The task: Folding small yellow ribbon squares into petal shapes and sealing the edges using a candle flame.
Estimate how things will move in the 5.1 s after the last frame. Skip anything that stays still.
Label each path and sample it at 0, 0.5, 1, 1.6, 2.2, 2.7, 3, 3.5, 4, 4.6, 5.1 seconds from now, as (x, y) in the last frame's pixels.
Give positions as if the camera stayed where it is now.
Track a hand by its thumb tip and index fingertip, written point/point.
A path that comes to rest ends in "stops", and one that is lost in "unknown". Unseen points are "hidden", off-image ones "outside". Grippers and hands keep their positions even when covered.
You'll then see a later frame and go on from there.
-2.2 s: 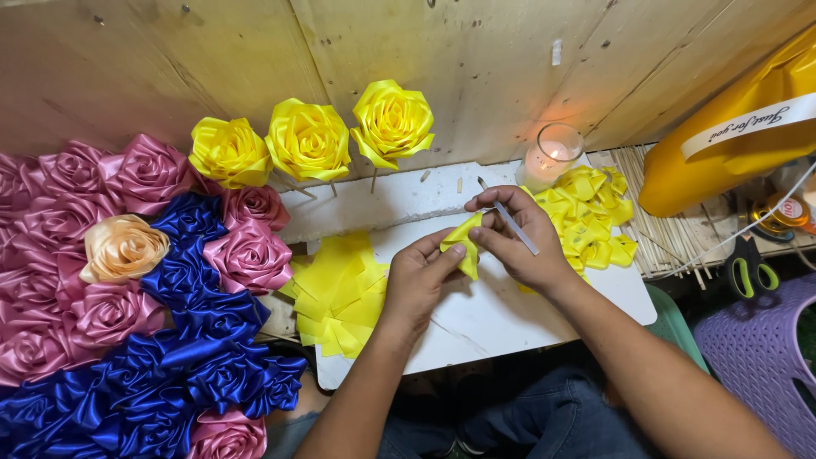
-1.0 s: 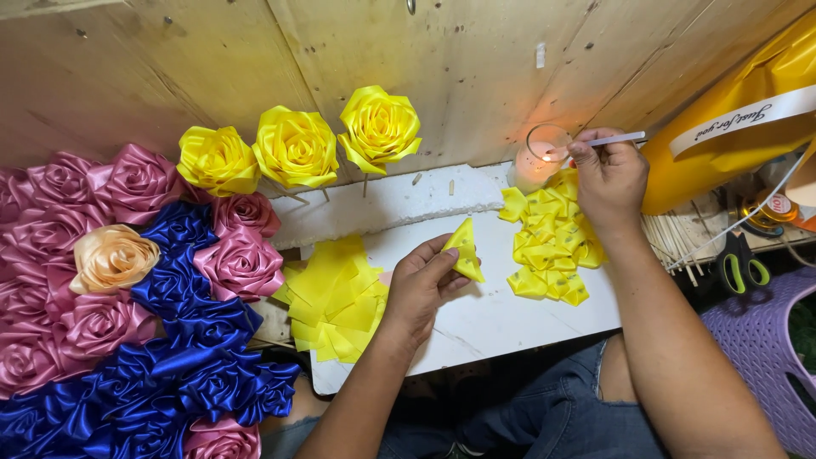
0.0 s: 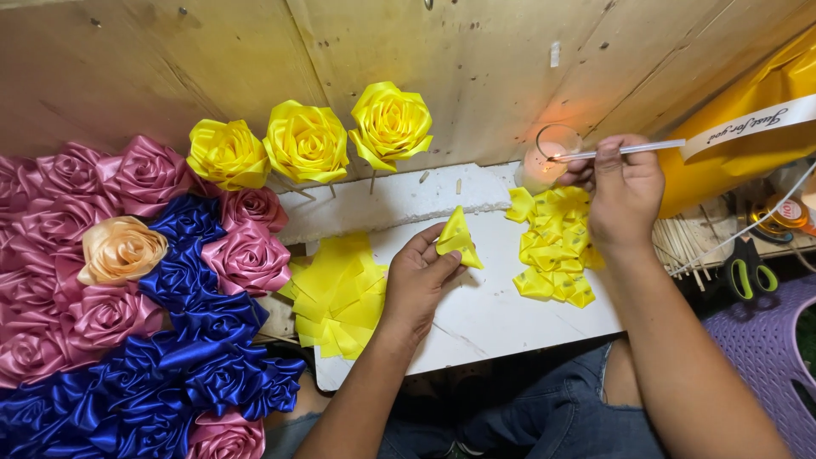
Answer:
translucent glue stick: (618, 150) (519, 227) (502, 245) (500, 251) (520, 241) (487, 266) (496, 260) (516, 241) (512, 241) (516, 213) (487, 237)
folded yellow ribbon petal: (458, 240) (443, 229) (443, 230) (441, 229) (437, 229) (435, 227) (435, 228) (448, 237) (449, 236) (441, 230) (441, 230)
left hand: (460, 253)/(448, 225) (441, 245)/(429, 217) (443, 246)/(428, 217) (442, 245)/(426, 217) (436, 244)/(420, 217) (438, 242)/(425, 215) (432, 242)/(419, 214) (443, 248)/(433, 219) (444, 247)/(435, 219) (433, 242)/(423, 209) (432, 242)/(424, 207)
right hand: (614, 141)/(606, 146) (485, 236)/(485, 225) (475, 247)/(467, 240) (474, 252)/(463, 245) (499, 229)/(487, 223) (464, 262)/(453, 267) (469, 256)/(458, 259) (501, 242)/(483, 226) (494, 243)/(484, 241) (481, 230)/(485, 203) (469, 242)/(453, 233)

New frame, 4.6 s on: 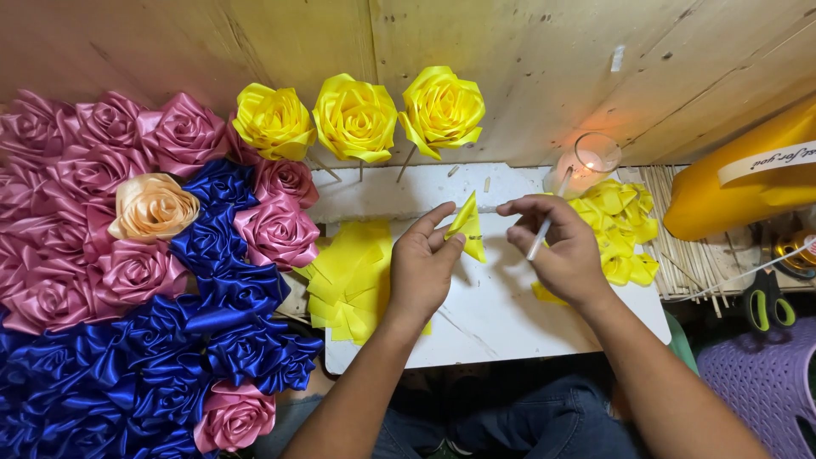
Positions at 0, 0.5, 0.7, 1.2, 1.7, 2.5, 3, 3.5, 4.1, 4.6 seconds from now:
translucent glue stick: (548, 218) (515, 238) (516, 237) (580, 219) (535, 235) (523, 244) (552, 215) (528, 244) (534, 229) (529, 226)
left hand: (459, 237)/(451, 204) (459, 237)/(454, 201) (457, 238)/(453, 202) (456, 237)/(449, 204) (459, 239)/(452, 209) (467, 245)/(461, 214) (466, 241)/(458, 213) (464, 239)/(456, 207) (477, 246)/(459, 203) (479, 247)/(460, 204)
right hand: (510, 231)/(518, 204) (496, 242)/(480, 231) (488, 240)/(481, 242) (544, 215)/(551, 198) (501, 241)/(493, 238) (497, 247)/(485, 244) (528, 217)/(513, 210) (485, 246)/(475, 249) (483, 247)/(499, 233) (487, 246)/(504, 218)

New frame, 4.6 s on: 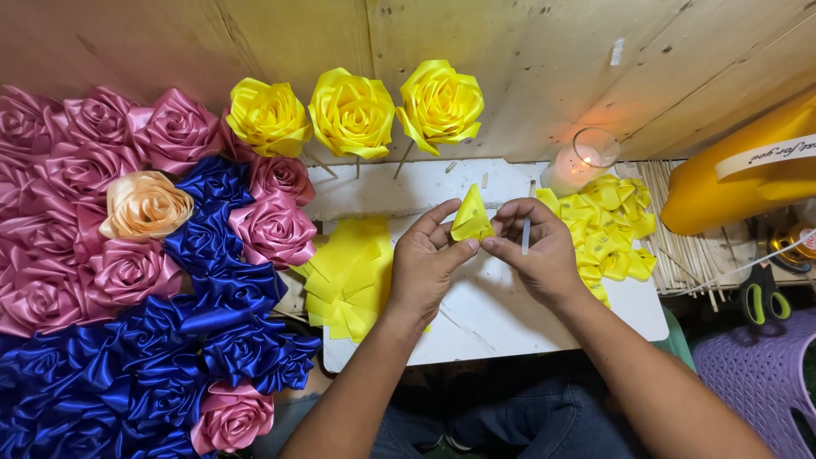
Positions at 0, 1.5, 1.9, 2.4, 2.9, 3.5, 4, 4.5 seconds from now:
translucent glue stick: (528, 222) (525, 222) (523, 218) (533, 213) (537, 216) (536, 235) (531, 226) (531, 245)
folded yellow ribbon petal: (472, 218) (473, 225) (478, 228) (485, 230) (477, 239) stops
left hand: (477, 244)/(458, 201) (484, 254)/(452, 201) (489, 255)/(456, 205) (490, 261)/(467, 210) (474, 232)/(476, 219) (466, 226)/(465, 215) stops
right hand: (485, 243)/(503, 214) (483, 247)/(523, 188) (487, 245)/(521, 190) (498, 240)/(534, 180) (510, 222)/(523, 183) (501, 238)/(504, 225) (501, 227)/(501, 223) (500, 237)/(495, 230)

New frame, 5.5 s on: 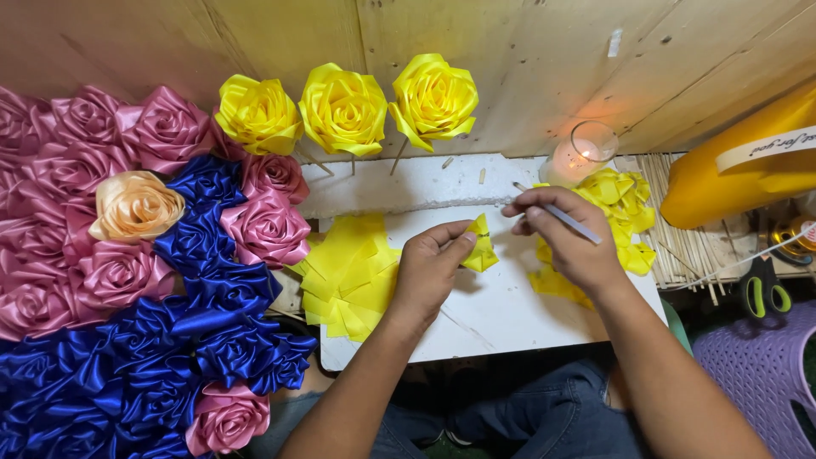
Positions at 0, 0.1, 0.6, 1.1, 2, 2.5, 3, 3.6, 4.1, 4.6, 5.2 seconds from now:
translucent glue stick: (561, 215) (541, 216) (536, 226) (532, 222) (527, 224) (526, 221) (524, 219) (530, 216) (540, 210) (508, 218) (526, 219)
folded yellow ribbon petal: (479, 246) (481, 251) (486, 261) (485, 261) (482, 265) (485, 267) (486, 265) (489, 259) (477, 256) (467, 242) (471, 236)
left hand: (472, 235)/(474, 223) (475, 239)/(477, 226) (481, 249)/(486, 232) (474, 245)/(485, 234) (479, 247)/(482, 240) (484, 252)/(487, 250) (483, 251)/(488, 249) (483, 246)/(490, 244) (476, 242)/(482, 243) (464, 231)/(466, 226) (469, 232)/(469, 225)
right hand: (534, 211)/(520, 201) (505, 230)/(503, 202) (496, 245)/(498, 220) (496, 236)/(493, 216) (489, 252)/(487, 216) (491, 252)/(488, 214) (489, 253)/(488, 211) (497, 248)/(496, 208) (503, 242)/(509, 198) (494, 231)/(484, 206) (486, 241)/(501, 205)

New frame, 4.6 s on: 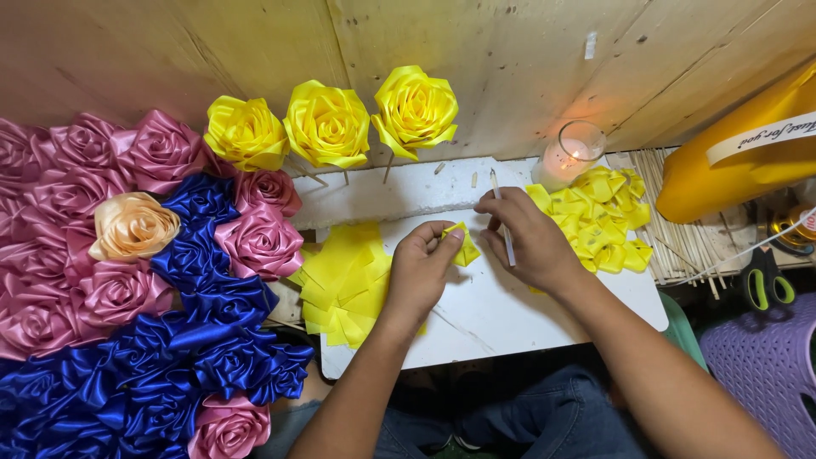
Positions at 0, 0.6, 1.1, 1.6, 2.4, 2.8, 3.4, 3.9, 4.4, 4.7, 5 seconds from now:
translucent glue stick: (502, 219) (518, 220) (522, 223) (547, 214) (532, 215) (544, 219) (598, 205) (545, 225) (531, 231) (537, 223) (532, 232)
left hand: (457, 235)/(461, 229) (463, 235)/(463, 228) (468, 242)/(471, 238) (457, 236)/(462, 234) (448, 237)/(448, 213) (472, 254)/(457, 206) (397, 214)/(394, 189) (502, 252)/(496, 229) (474, 248)/(470, 261) (471, 244)/(478, 240) (465, 245)/(467, 235)
right hand: (489, 232)/(477, 208) (480, 243)/(493, 207) (485, 240)/(495, 215) (505, 226)/(522, 193) (507, 219)/(503, 195) (504, 228)/(511, 197) (572, 196)/(562, 184) (507, 242)/(517, 205) (499, 252)/(505, 211) (507, 246)/(515, 204) (493, 256)/(508, 210)

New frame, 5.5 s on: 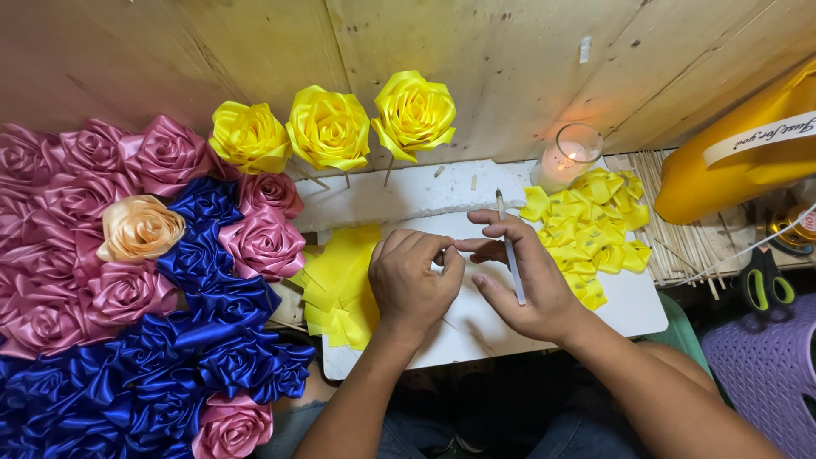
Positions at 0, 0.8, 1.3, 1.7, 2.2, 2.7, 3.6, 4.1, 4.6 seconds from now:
translucent glue stick: (511, 250) (523, 237) (483, 274) (505, 261) (496, 262) (490, 274) (524, 240) (511, 243) (517, 240)
yellow ribbon square: hidden hidden hidden hidden hidden hidden hidden (375, 241) (431, 225)
left hand: (450, 249)/(451, 249) (470, 242)/(470, 239) (441, 252)/(442, 252) (443, 245)/(446, 246) (450, 245)/(449, 240) (441, 250)/(440, 262) (376, 260)/(371, 238) (382, 261)/(374, 247) (414, 223)/(419, 206)
right hand: (477, 277)/(485, 233) (493, 263)/(500, 224) (463, 286)/(456, 269) (478, 274)/(482, 256) (473, 278)/(476, 259) (473, 289)/(469, 271) (504, 237)/(482, 225) (496, 241)/(474, 234) (497, 236)/(477, 227)

